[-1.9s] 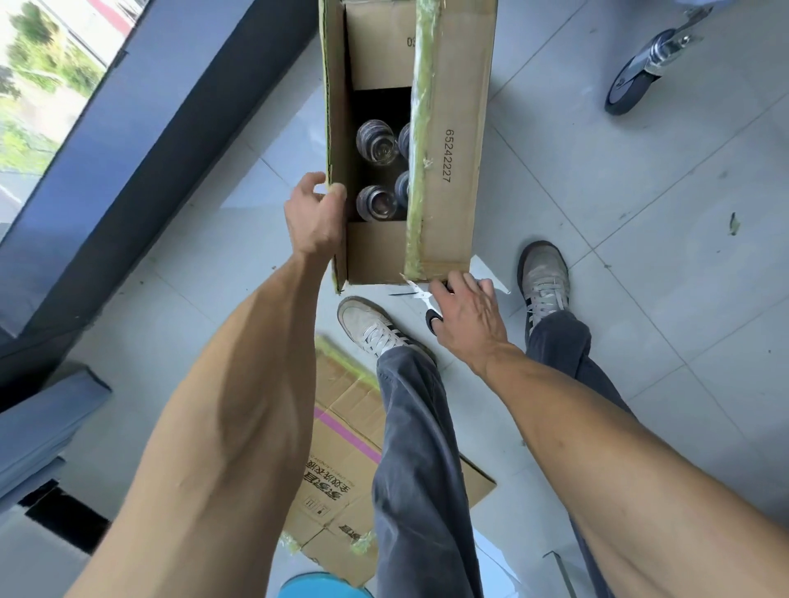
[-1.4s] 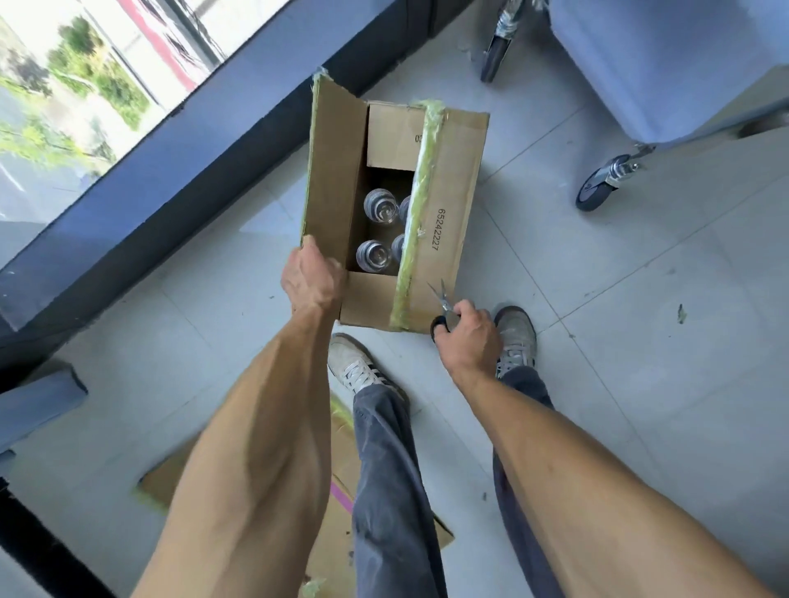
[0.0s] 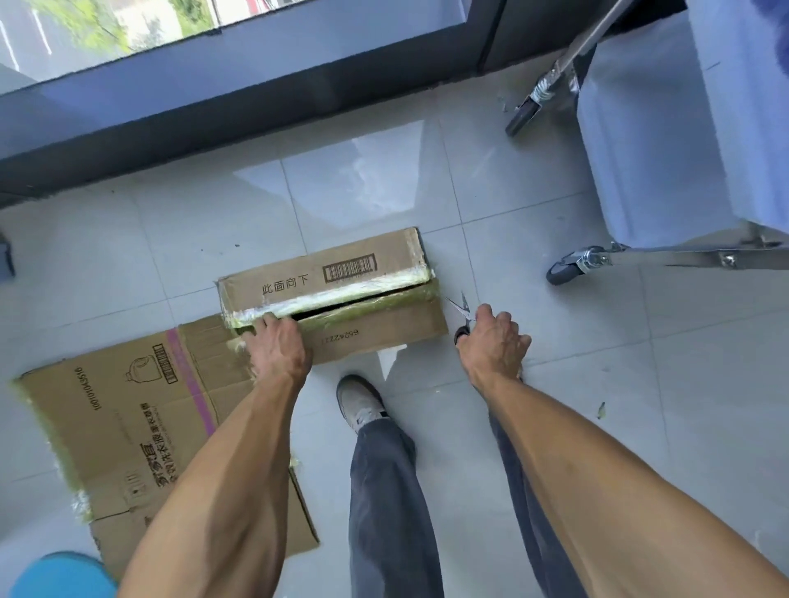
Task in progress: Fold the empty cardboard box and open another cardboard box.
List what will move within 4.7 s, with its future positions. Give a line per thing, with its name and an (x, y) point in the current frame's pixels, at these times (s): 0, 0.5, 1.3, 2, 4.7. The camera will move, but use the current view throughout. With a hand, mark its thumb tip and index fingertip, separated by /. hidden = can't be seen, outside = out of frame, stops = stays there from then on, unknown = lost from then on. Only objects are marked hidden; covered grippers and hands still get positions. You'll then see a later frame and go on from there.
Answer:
cardboard box with yellow tape: (333, 300) (329, 300) (329, 304) (327, 303) (409, 293)
black-handled scissors: (466, 318) (484, 300) (472, 294) (460, 292) (534, 318)
left hand: (294, 347)/(287, 341) (408, 299)/(403, 288) (398, 315)/(396, 299) (393, 327)/(396, 302) (439, 355)/(428, 358)
right hand: (471, 330)/(480, 316) (501, 322)/(497, 299) (491, 310)/(473, 294) (492, 304)/(469, 294) (519, 318)/(523, 324)

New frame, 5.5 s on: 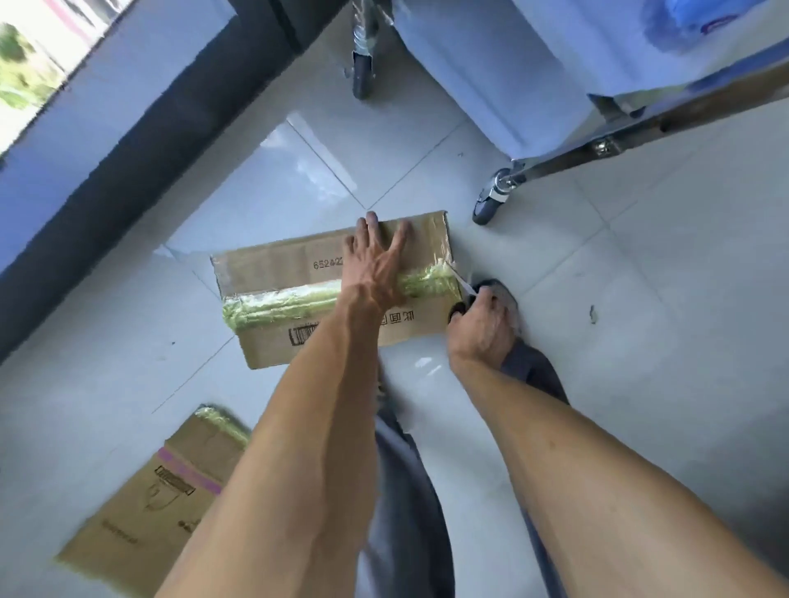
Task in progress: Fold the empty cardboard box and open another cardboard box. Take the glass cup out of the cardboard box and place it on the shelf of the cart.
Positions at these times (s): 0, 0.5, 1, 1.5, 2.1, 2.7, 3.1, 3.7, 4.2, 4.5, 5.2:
cardboard box with yellow tape: (335, 291) (349, 285) (348, 258) (328, 257) (339, 281) (357, 276) (357, 276) (357, 276) (357, 276) (357, 276) (334, 286)
black-handled scissors: (466, 290) (464, 299) (443, 304) (441, 275) (397, 326) (245, 241) (167, 199) (97, 149) (65, 135) stops
left hand: (399, 304)/(396, 219) (382, 262)/(387, 233) (330, 234)/(331, 205) (334, 318)/(343, 299) (360, 410)/(360, 386) (198, 238)/(198, 241) (116, 202)/(111, 199) (26, 159)/(23, 153) outside (52, 189)/(63, 180) (319, 335)/(314, 331)
right hand: (468, 313)/(481, 299) (466, 322)/(475, 308) (441, 324)/(458, 313) (435, 300)/(434, 300) (402, 336)/(405, 335) (260, 245)/(259, 256) (148, 187)/(154, 192) (120, 176)/(115, 133) (123, 199)/(133, 171) (139, 197)/(144, 186) (389, 320)/(389, 312)

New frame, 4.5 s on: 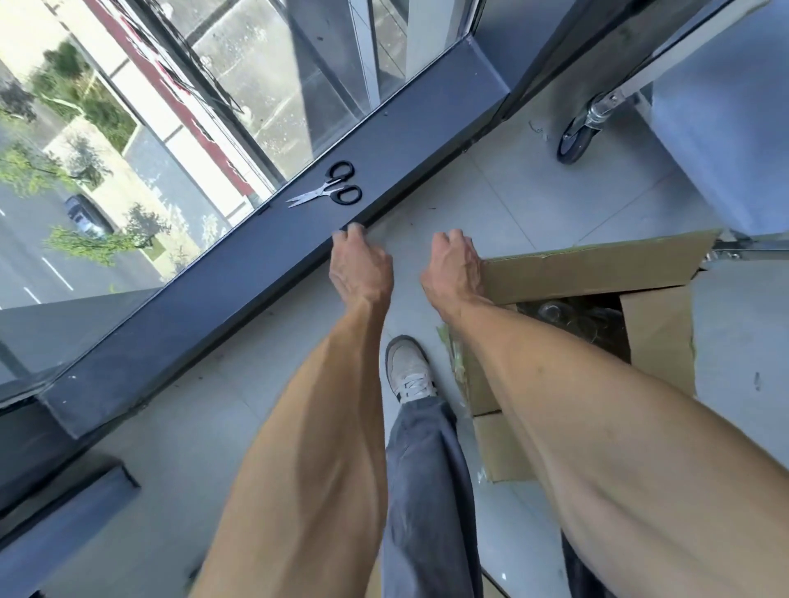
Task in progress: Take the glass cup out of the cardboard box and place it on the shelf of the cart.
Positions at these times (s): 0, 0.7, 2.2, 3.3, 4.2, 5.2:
cardboard box with yellow tape: (579, 333) (558, 341) (551, 337) stops
pair of clear glass cups: (524, 321) (524, 321) (524, 321) (525, 322) (725, 404) outside
pair of clear glass cups: (594, 319) (594, 319) (594, 319) (602, 320) outside outside
left hand: (362, 245)/(361, 235) (559, 393)/(548, 387) (519, 369)/(500, 330) (519, 329)/(519, 330) (727, 417)/(723, 404) outside
right hand: (443, 257)/(439, 245) (642, 385)/(628, 374) (630, 363)/(640, 329) (625, 321)/(606, 306) outside outside

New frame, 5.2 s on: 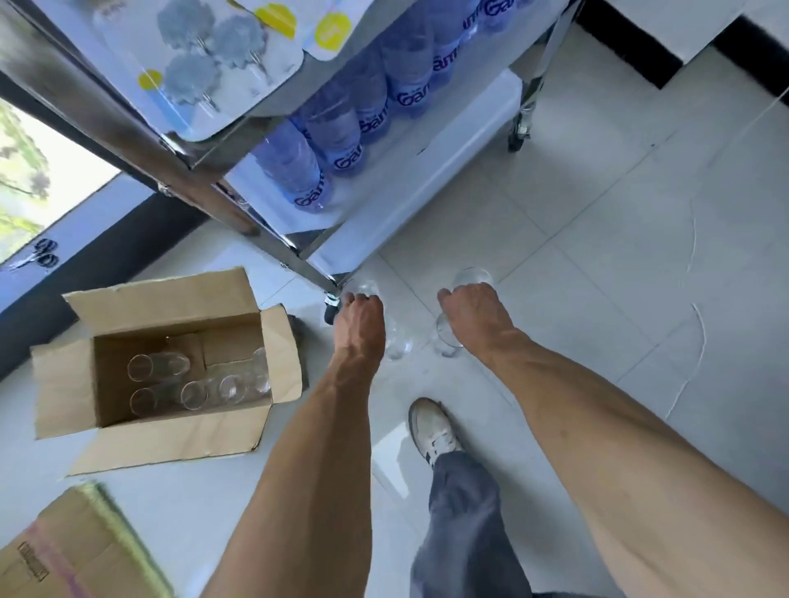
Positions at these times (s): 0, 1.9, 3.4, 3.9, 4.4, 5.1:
pair of clear glass cups: (380, 318) (344, 221) (339, 220) (341, 223) (336, 217) (326, 207)
pair of clear glass cups: (460, 311) (377, 207) (368, 199) (369, 197) (363, 191) (357, 187)
left hand: (357, 320)/(369, 309) (301, 215)/(290, 210) (290, 208)/(302, 199) (349, 239)/(319, 226) (363, 230)/(315, 223) (351, 219)/(309, 215)
right hand: (462, 314)/(452, 299) (350, 169)/(334, 146) (380, 166)/(366, 171) (399, 193)/(403, 164) (360, 220)/(374, 174) (352, 216)/(361, 174)

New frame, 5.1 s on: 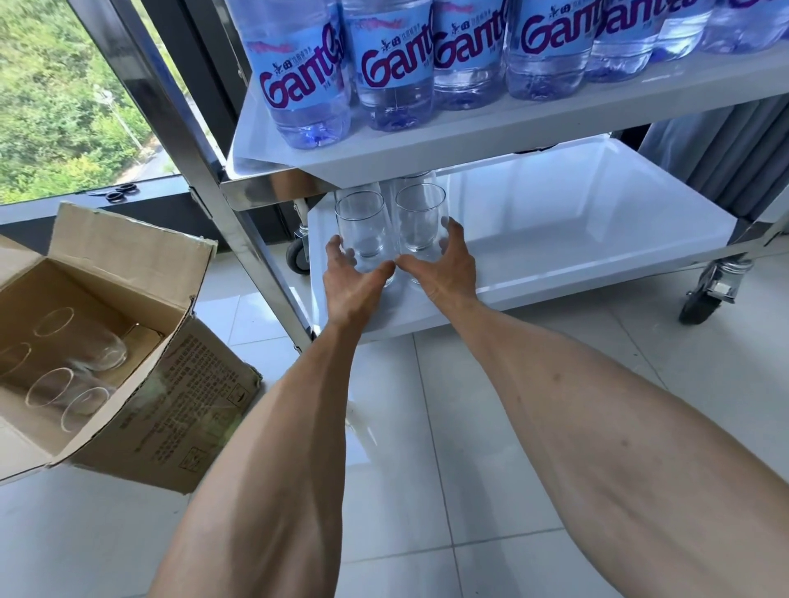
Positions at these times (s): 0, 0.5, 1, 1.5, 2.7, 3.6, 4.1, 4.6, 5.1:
clear glass cup: (88, 411) (88, 411) (88, 411) (88, 411) (88, 411) (81, 415) (77, 418) (116, 422) (41, 411)
clear glass cup: hidden hidden hidden hidden hidden hidden (119, 400) (103, 379) (83, 353)
left hand: (391, 262)/(342, 235) (383, 260)/(336, 237) (376, 251)/(332, 231) (374, 240)/(342, 226) (361, 257)/(338, 241) (24, 314)/(25, 320) (65, 405)/(44, 387) (94, 433)/(84, 410) (43, 397)/(15, 380)
right hand: (394, 256)/(439, 219) (395, 248)/(450, 221) (400, 247)/(447, 214) (393, 236)/(438, 202) (417, 251)/(446, 226) (110, 289)/(131, 290) (105, 396)/(116, 373) (121, 383)/(132, 372) (57, 361)/(87, 311)

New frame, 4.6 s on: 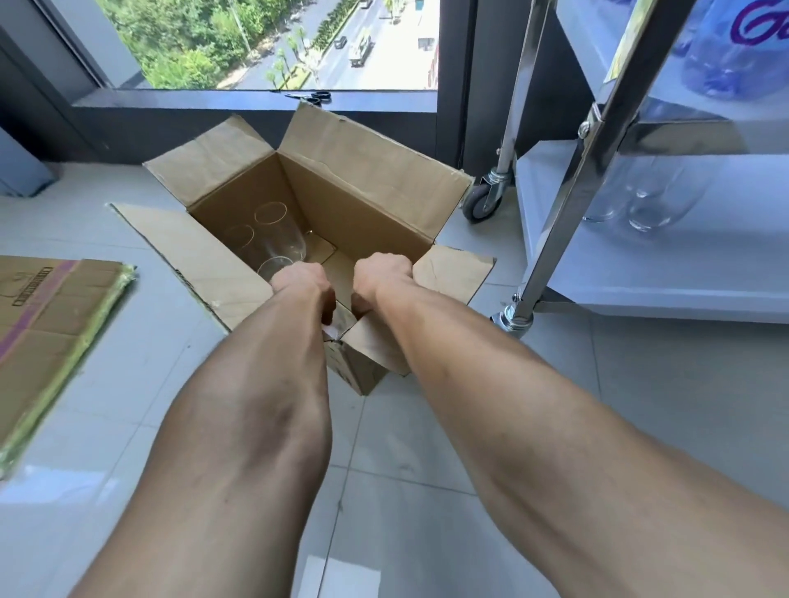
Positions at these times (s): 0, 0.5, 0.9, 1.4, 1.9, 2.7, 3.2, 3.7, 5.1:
clear glass cup: (330, 318) (335, 304) (376, 302) (529, 315) (666, 329) (697, 245) (679, 221) (671, 208) (710, 225)
clear glass cup: (378, 284) (393, 262) (505, 257) (723, 364) outside outside (784, 225) (762, 212) outside
left hand: (326, 323)/(315, 301) (351, 288)/(331, 266) (394, 277)/(351, 258) (543, 281)/(484, 263) (654, 310)/(597, 241) (684, 238)/(653, 157) (673, 226)/(609, 167) (652, 229)/(601, 182) (486, 237)/(470, 242)
right hand: (360, 288)/(361, 279) (368, 259)/(395, 219) (427, 225)/(471, 195) (586, 306)/(613, 269) (685, 291)/(700, 250) (723, 233)/outside (725, 228)/outside (688, 249)/(770, 214) (568, 236)/(549, 241)

